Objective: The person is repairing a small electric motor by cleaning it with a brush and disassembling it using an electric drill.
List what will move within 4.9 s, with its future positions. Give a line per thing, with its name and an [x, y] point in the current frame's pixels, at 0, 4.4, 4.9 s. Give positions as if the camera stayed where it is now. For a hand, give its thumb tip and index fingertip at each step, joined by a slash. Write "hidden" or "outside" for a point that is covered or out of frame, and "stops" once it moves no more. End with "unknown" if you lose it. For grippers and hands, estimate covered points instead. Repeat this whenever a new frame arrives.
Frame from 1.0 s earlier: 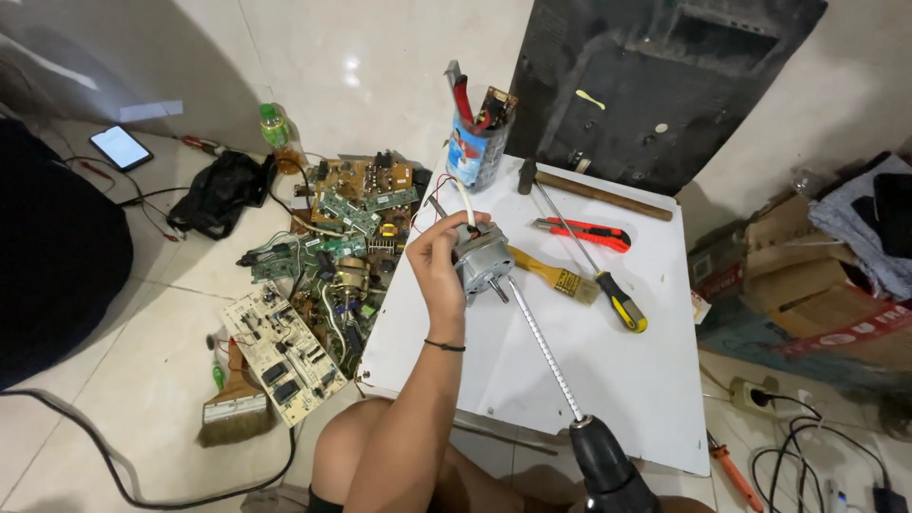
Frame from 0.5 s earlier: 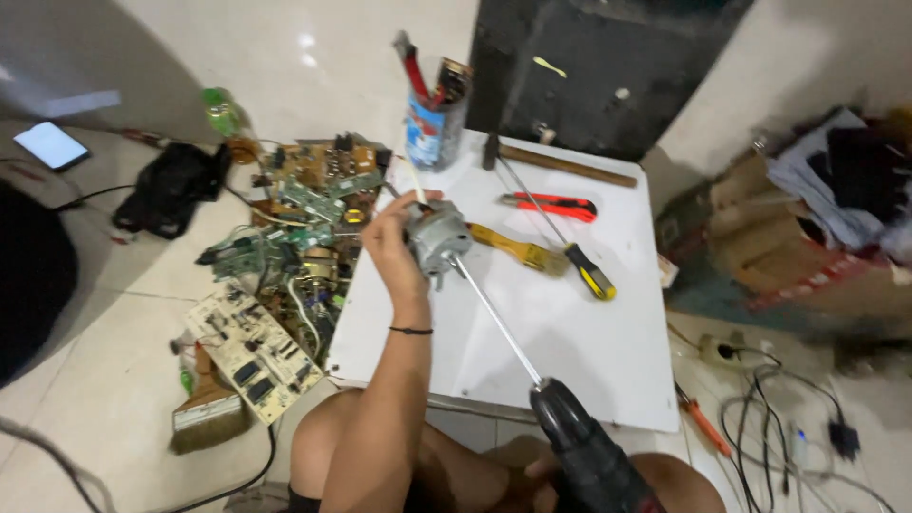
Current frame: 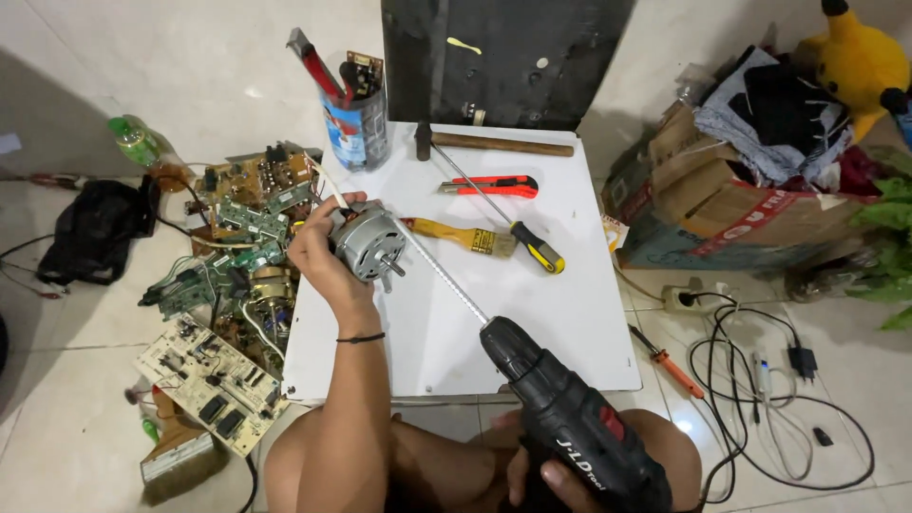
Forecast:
left hand: [329, 228]/[350, 194] [354, 221]/[381, 198] [353, 217]/[381, 198]

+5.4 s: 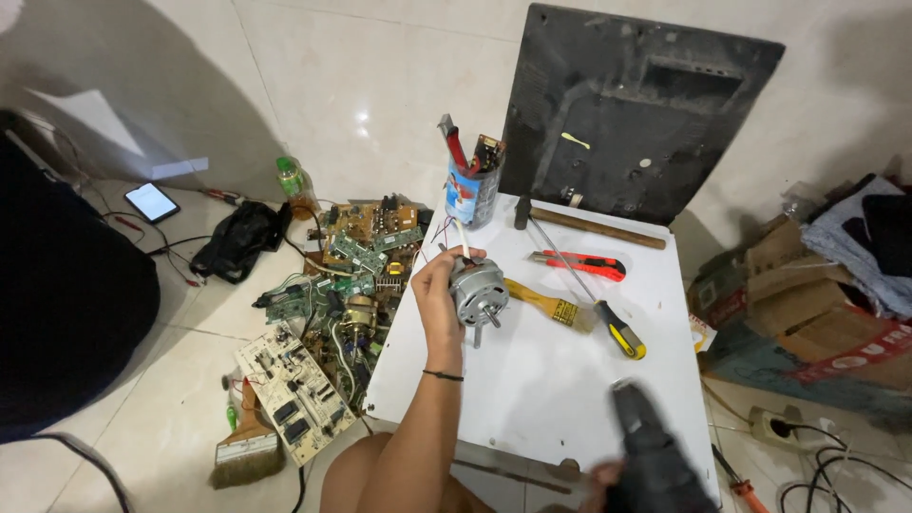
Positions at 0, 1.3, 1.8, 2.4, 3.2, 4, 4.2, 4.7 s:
small silver electric motor with wires: [479, 291] [545, 283] [542, 287] [535, 294] [528, 301] [523, 317] stops
black cordless drill with long bit: [656, 463] [604, 261] [597, 260] [585, 255] [567, 259] [552, 274] [550, 273] [614, 255]
left hand: [450, 262]/[475, 253] [531, 257]/[548, 248] [540, 265]/[543, 264] [527, 269]/[535, 265] [523, 267]/[516, 272] [514, 288]/[519, 281] stops
right hand: [621, 463]/[595, 449] [541, 309]/[568, 293] [534, 316]/[570, 273] [533, 303]/[569, 263] [526, 305]/[555, 273] [526, 308]/[553, 287] [528, 310]/[555, 290] [586, 267]/[584, 274]

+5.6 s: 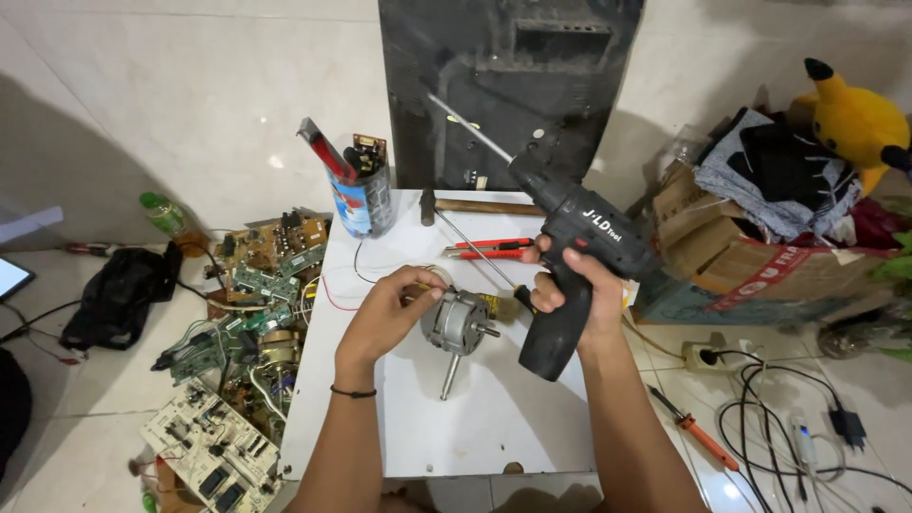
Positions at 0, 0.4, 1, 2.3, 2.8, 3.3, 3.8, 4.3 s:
black cordless drill with long bit: [587, 228] [536, 241] [562, 279] [512, 363] [508, 380] stops
left hand: [438, 295]/[443, 288] [439, 294]/[443, 287] [440, 295]/[443, 285] [441, 295]/[445, 288] [444, 295]/[444, 288] [443, 291]/[442, 285] [431, 282]/[427, 279] [417, 278]/[430, 274]
right hand: [570, 256]/[548, 238] [498, 287]/[497, 267] [542, 317]/[560, 284] [538, 353]/[532, 312] [470, 296]/[471, 296] [459, 302]/[467, 297] [460, 302]/[470, 298] [455, 291]/[461, 285]

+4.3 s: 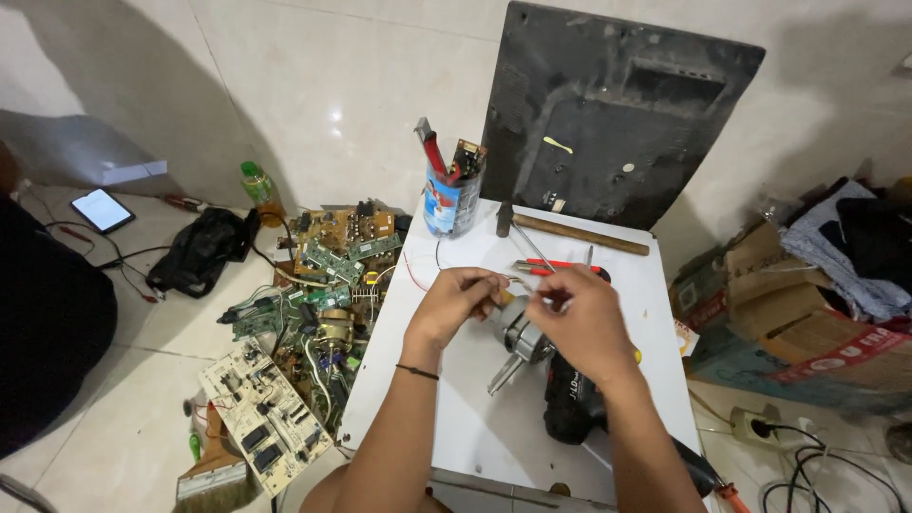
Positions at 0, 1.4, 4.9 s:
small silver electric motor with wires: [526, 333] [526, 333] [496, 280]
black cordless drill with long bit: [573, 392] [574, 382] [589, 443]
small silver screw: [517, 282] [476, 320] hidden
left hand: [494, 285]/[505, 284] [480, 286]/[480, 294] [520, 292]/[512, 253]
right hand: [534, 302]/[539, 298] [598, 445]/[611, 365] [562, 439]/[559, 427]

